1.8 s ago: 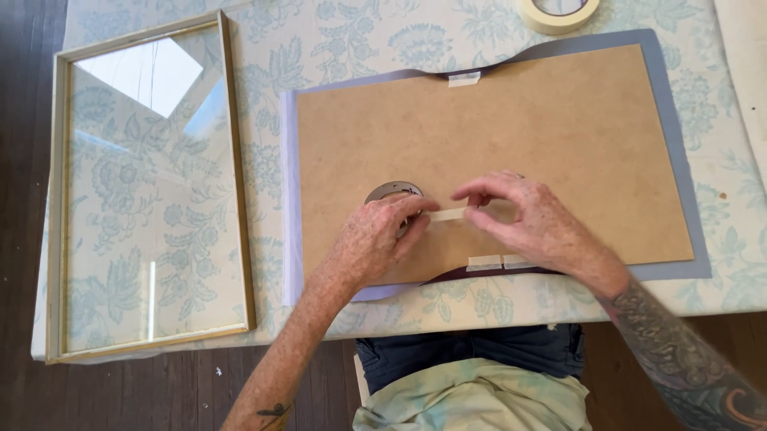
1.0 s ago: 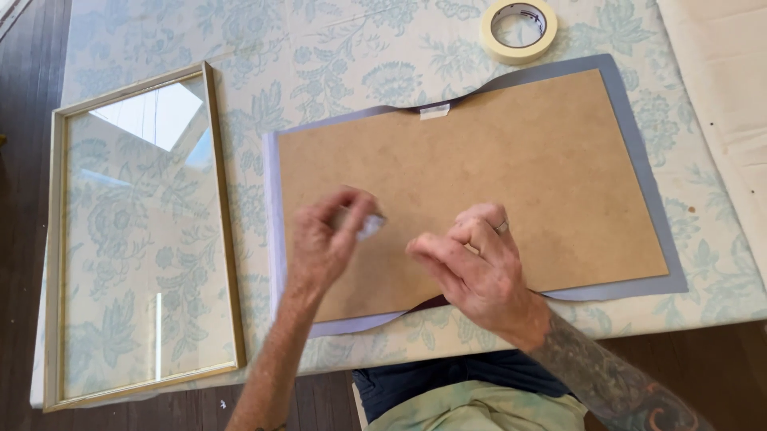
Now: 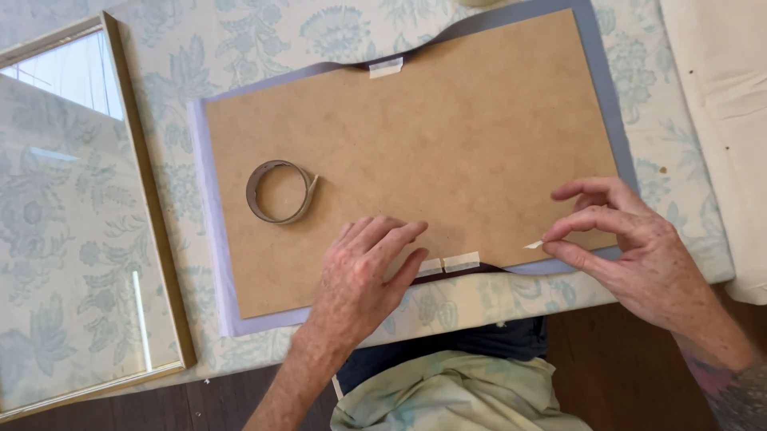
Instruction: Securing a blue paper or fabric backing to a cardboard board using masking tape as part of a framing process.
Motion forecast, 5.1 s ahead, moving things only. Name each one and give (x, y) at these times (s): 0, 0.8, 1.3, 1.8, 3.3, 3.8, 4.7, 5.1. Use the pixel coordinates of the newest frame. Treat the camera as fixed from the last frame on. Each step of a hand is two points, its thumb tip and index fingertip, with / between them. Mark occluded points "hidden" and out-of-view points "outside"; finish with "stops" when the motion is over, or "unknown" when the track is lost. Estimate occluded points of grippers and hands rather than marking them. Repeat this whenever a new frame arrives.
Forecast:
short strip of masking tape: (535, 245) (436, 99) outside (580, 4) (409, 45) (409, 52) stops
blue backing fabric: (213, 215) (213, 215) (208, 214) (204, 198) stops
left hand: (425, 248)/(422, 224) (425, 90)/(425, 82) (438, 51)/(432, 35) (443, 54)/(446, 48) (463, 98)/(444, 57) stops
right hand: (551, 249)/(548, 243) (465, 94)/(444, 80) outside (597, 14)/outside (428, 41)/(419, 35) (427, 45)/(416, 37) (425, 47)/(411, 48) (426, 50)/(408, 53)

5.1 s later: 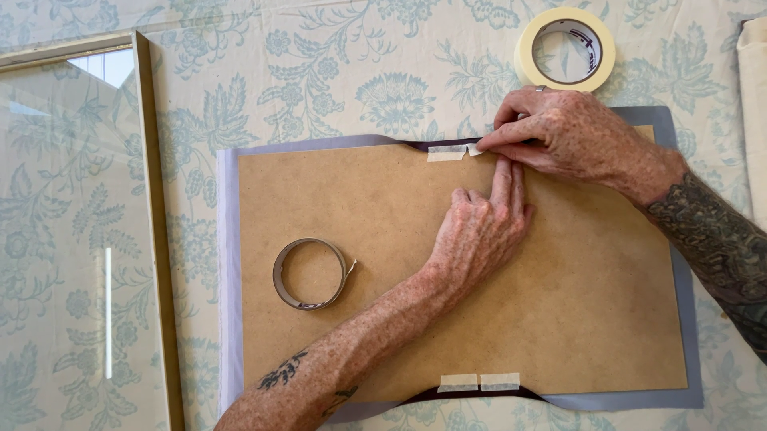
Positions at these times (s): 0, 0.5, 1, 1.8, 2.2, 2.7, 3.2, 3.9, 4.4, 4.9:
left hand: (523, 201)/(510, 158) (525, 202)/(511, 158) (476, 192)/(480, 150) (483, 184)/(464, 148) (473, 159)/(468, 133) (469, 151)/(475, 148) (470, 145)/(473, 148) (475, 149)/(472, 152) (463, 155)/(472, 151) (458, 159)/(464, 156)
right hand: (496, 148)/(475, 146) (496, 148)/(471, 148) (497, 155)/(472, 150) (518, 152)/(513, 145) (498, 144)/(492, 135) (496, 142)/(497, 138) (497, 143)/(498, 140) (498, 144)/(497, 142) (511, 139)/(496, 143) (509, 149)/(492, 144)

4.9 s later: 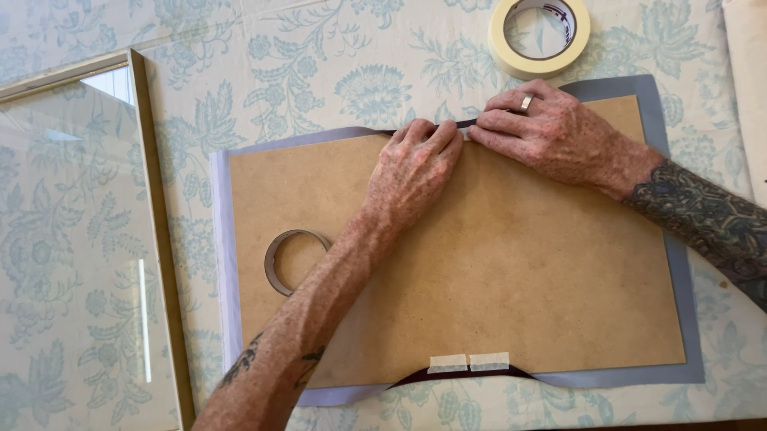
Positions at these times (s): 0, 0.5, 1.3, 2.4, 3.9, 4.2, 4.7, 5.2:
thin, nearly used-up masking tape roll: (298, 262) (298, 262) (298, 262) (296, 264) (362, 362) (341, 347) (353, 368) (330, 391)
short strip of masking tape: hidden hidden hidden hidden (414, 347) (407, 338) (403, 412) (404, 426)
left hand: (442, 142)/(448, 139) (443, 165)/(445, 139) (445, 174)/(456, 143) (334, 297)/(318, 259) (393, 372)/(393, 346) (379, 357)/(396, 322) (376, 386)/(374, 354) (365, 420)/(388, 418)
right hand: (489, 127)/(471, 124) (495, 142)/(486, 131) (513, 152)/(484, 126) (454, 169)/(442, 140) (430, 338)/(424, 318) (425, 343)/(428, 304) (422, 414)/outside (420, 424)/outside

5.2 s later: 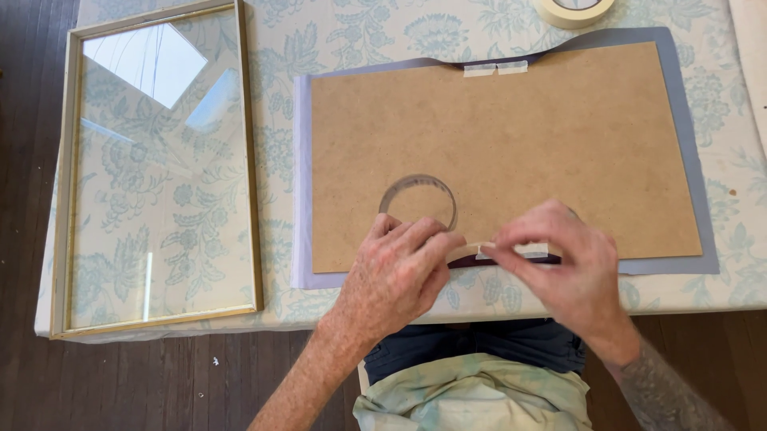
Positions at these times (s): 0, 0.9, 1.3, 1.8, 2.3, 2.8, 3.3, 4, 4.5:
thin, nearly used-up masking tape roll: (418, 208) (419, 230) (372, 178) stops
short strip of masking tape: (472, 249) (466, 237) (483, 247) (500, 256) (473, 246) (462, 256) (460, 257) stops
left hand: (439, 245)/(458, 243) (454, 224)/(455, 235) (390, 191)/(411, 160) (440, 266)/(436, 246) (435, 263)/(438, 248) stops
right hand: (484, 251)/(501, 249) (466, 246)/(477, 242) (519, 259)/(529, 214) (514, 262)/(509, 259) (482, 244)/(476, 236) (461, 258)/(462, 239) (460, 259)/(468, 246) (457, 258)/(465, 248) (457, 258)/(461, 247)

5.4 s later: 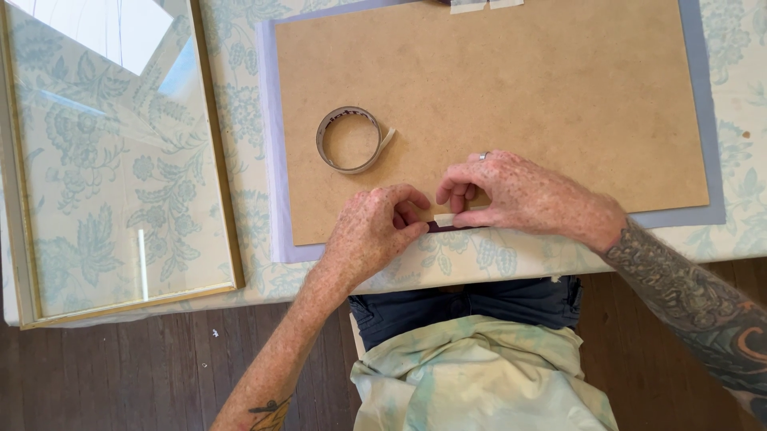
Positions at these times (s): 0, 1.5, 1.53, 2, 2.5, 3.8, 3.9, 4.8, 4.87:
left hand: (422, 230)/(428, 208) (436, 222)/(427, 222) (436, 222)/(427, 222) (435, 220)/(425, 221) (433, 212)/(423, 217) (441, 214)/(426, 207) (441, 214)/(427, 204) (431, 211)/(413, 207) (430, 207)/(414, 207)
right hand: (452, 225)/(455, 212) (459, 224)/(475, 220) (459, 224)/(475, 220) (456, 220)/(474, 217) (450, 219)/(471, 215) (449, 223)/(467, 217) (449, 225)/(468, 216) (464, 213)/(466, 196) (468, 211)/(468, 195)

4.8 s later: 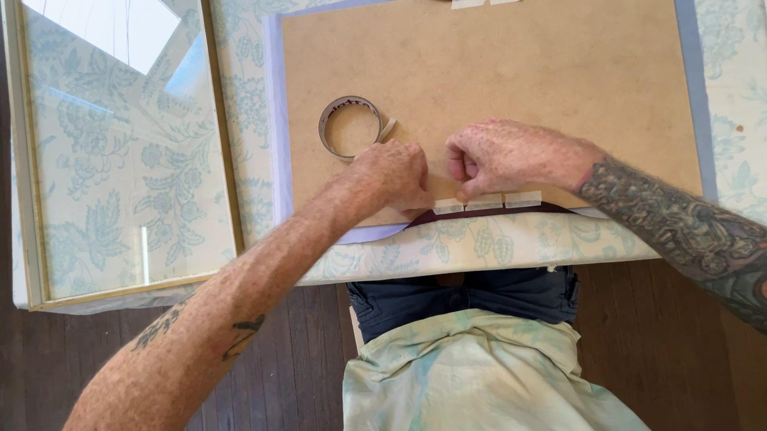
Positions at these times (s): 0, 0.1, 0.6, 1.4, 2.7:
left hand: (431, 197)/(414, 194) (430, 193)/(415, 194) (430, 197)/(414, 191) (279, 208)/(278, 217) (292, 223)/(272, 210)
right hand: (463, 198)/(465, 182) (467, 196)/(468, 181) (472, 200)/(474, 182) (730, 146)/(741, 128) (738, 193)/(728, 184)

